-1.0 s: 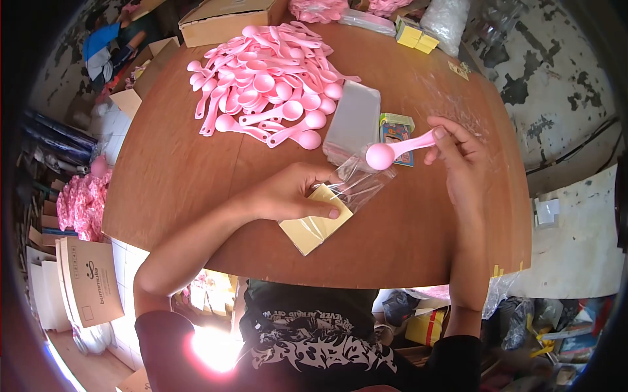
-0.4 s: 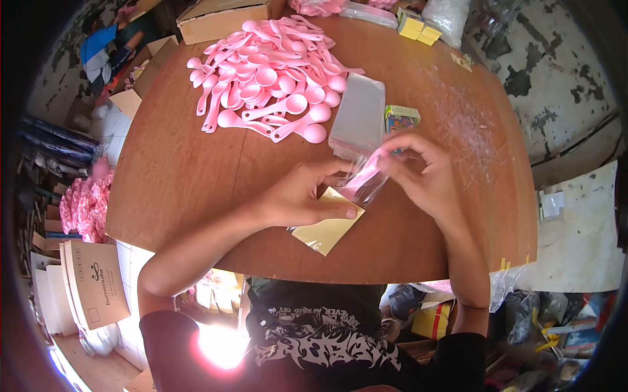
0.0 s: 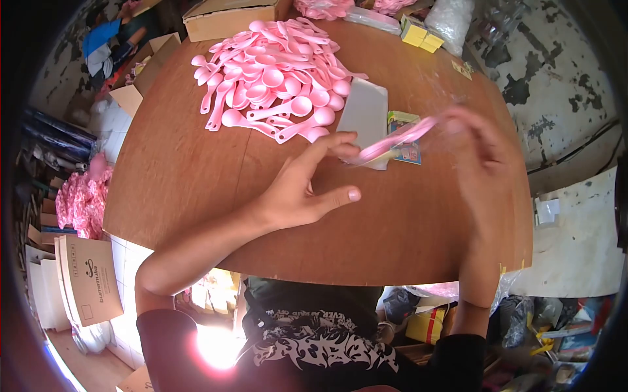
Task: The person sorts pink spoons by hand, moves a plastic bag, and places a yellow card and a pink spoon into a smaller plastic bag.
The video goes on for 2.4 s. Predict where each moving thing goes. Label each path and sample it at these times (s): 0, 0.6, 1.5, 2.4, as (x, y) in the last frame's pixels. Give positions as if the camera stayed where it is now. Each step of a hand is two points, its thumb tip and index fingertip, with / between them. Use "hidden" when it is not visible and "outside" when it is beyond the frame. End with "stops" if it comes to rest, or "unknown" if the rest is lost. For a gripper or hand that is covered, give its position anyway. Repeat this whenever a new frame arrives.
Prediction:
pink plastic spoon: (394, 140) (360, 214) (344, 226) (349, 189)
small clear plastic bag with yellow card: (392, 146) (360, 217) (341, 240) (352, 196)
left hand: (356, 192)/(354, 140) (338, 173)/(355, 143) (344, 200)/(356, 189) (335, 154)/(347, 134)
right hand: (454, 121)/(449, 108) (403, 161)/(387, 157) (369, 184)/(372, 180) (439, 125)/(440, 114)

